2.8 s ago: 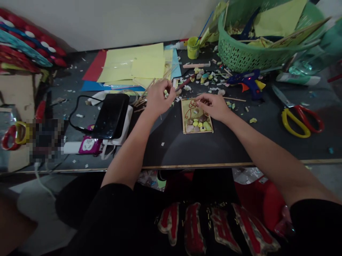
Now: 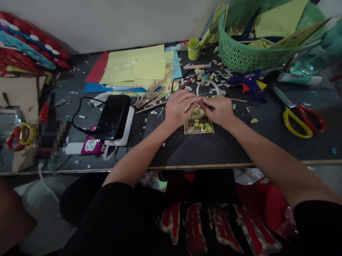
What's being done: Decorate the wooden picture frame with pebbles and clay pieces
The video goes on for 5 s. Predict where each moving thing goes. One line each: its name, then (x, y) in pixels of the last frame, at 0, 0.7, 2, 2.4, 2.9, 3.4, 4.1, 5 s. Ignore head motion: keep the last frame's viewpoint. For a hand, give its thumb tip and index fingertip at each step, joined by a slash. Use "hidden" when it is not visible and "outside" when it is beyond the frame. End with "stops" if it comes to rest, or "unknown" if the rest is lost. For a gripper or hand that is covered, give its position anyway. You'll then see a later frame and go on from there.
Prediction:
thin white tape roll: (207, 90) (208, 90) (212, 96) stops
left hand: (197, 103)/(199, 99) (198, 103)/(195, 102) (197, 101)/(194, 103) (197, 103)/(195, 105) (194, 98)/(199, 99) (195, 115)/(198, 112) (197, 104)/(195, 100) (197, 105)/(196, 101)
right hand: (200, 104)/(197, 101) (200, 104)/(197, 100) (205, 101)/(204, 99) (200, 103)/(201, 103) (203, 99)/(204, 101) (204, 97)/(206, 98) (199, 102)/(201, 102) (198, 105)/(199, 103)

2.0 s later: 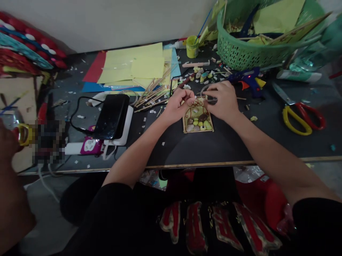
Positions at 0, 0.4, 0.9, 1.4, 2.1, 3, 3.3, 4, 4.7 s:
left hand: (196, 99)/(193, 101) (196, 102)/(194, 104) (193, 97)/(198, 97) (194, 114)/(197, 110) (196, 103)/(194, 98) stops
right hand: (204, 100)/(203, 97) (199, 102)/(200, 102) (202, 97)/(203, 99) (203, 95)/(205, 96) (198, 101)/(200, 100) stops

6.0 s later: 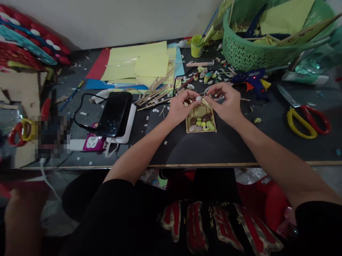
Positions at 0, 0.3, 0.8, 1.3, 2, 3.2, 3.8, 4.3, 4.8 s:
small pale pebble: (198, 99) (198, 100) (199, 102) (199, 102) (201, 104) (197, 113) hidden hidden hidden
left hand: (202, 101)/(198, 98) (202, 103)/(199, 99) (202, 103)/(198, 101) (201, 104)/(198, 102) (204, 107)/(198, 105) (197, 116)/(197, 112) (195, 117)/(195, 115) (195, 115)/(196, 116) (195, 114)/(195, 115)
right hand: (205, 98)/(209, 94) (202, 102)/(212, 99) (203, 103)/(211, 101) (204, 103)/(210, 102) (206, 105)/(207, 102) (217, 93)/(213, 93) (212, 97)/(207, 99) (214, 95)/(209, 89) (202, 104)/(199, 105)

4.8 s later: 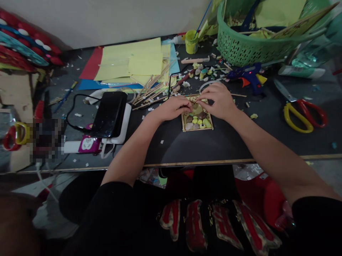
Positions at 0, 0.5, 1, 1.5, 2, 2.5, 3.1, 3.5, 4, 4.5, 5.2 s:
thin white tape roll: (211, 88) (211, 88) (211, 88) (211, 88) (211, 88) (211, 88) (211, 88) (211, 88) (210, 88) (199, 87) (199, 89)
left hand: (191, 112)/(192, 113) (191, 114)/(192, 114) (190, 113)/(191, 114) (191, 115)/(191, 115) (193, 115)/(190, 115) (192, 116)/(190, 116) (189, 118)/(191, 116) (190, 118)/(189, 117) (173, 82)/(172, 87) (186, 93)/(191, 86) (194, 99)/(195, 89)
right hand: (198, 102)/(195, 103) (198, 104)/(196, 105) (198, 105)/(197, 106) (198, 105)/(197, 106) (199, 102)/(197, 104) (199, 100)/(196, 100) (199, 102)/(197, 102) (199, 102)/(197, 103) (204, 98)/(203, 96) (202, 95)/(200, 94) (197, 101)/(195, 99)

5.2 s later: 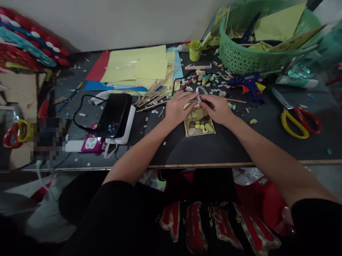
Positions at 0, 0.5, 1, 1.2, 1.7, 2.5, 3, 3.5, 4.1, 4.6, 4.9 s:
thin white tape roll: (203, 95) (205, 95) (207, 95) (205, 96) (205, 100) (207, 95) (206, 98) (206, 98) (204, 99) (208, 97) (210, 97)
left hand: (197, 103)/(198, 94) (197, 103)/(201, 96) (199, 104)/(199, 101) (200, 105)/(198, 103) (201, 111)/(203, 111) (200, 109)/(200, 108) (199, 105)/(196, 102) (197, 104)/(197, 102) (191, 97)/(193, 88) (204, 84)/(198, 84) (206, 83)/(202, 83)
right hand: (200, 105)/(197, 104) (201, 103)/(200, 108) (203, 102)/(200, 105) (202, 104)/(201, 109) (204, 112)/(206, 116) (205, 104)/(201, 106) (201, 103)/(202, 103) (201, 102)/(202, 103) (207, 98)/(207, 101) (201, 109)/(201, 109) (203, 105)/(203, 106)

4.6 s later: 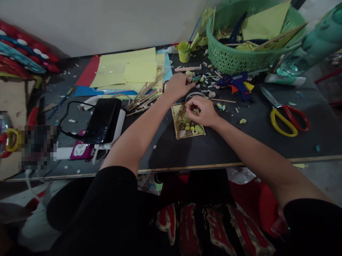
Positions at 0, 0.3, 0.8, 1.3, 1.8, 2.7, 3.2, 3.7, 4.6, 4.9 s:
yellow-green pebble: hidden hidden (180, 94) (186, 100) (185, 100) (185, 102) (185, 102) (184, 101) (184, 104) (186, 105)
left hand: (194, 85)/(189, 86) (196, 84)/(192, 84) (180, 95)/(184, 93) (186, 100)/(188, 98) (185, 102)/(185, 98) (187, 104)/(185, 102) (186, 103)/(184, 99) (185, 102)/(185, 101) (188, 109)/(184, 108) (188, 107)/(185, 106)
right hand: (190, 111)/(190, 111) (191, 107)/(192, 108) (189, 100)/(195, 83) (193, 97)/(196, 81) (194, 99)/(193, 83) (190, 105)/(190, 90) (201, 94)/(202, 76) (192, 101)/(195, 81) (193, 109)/(188, 96) (192, 110)/(189, 98)

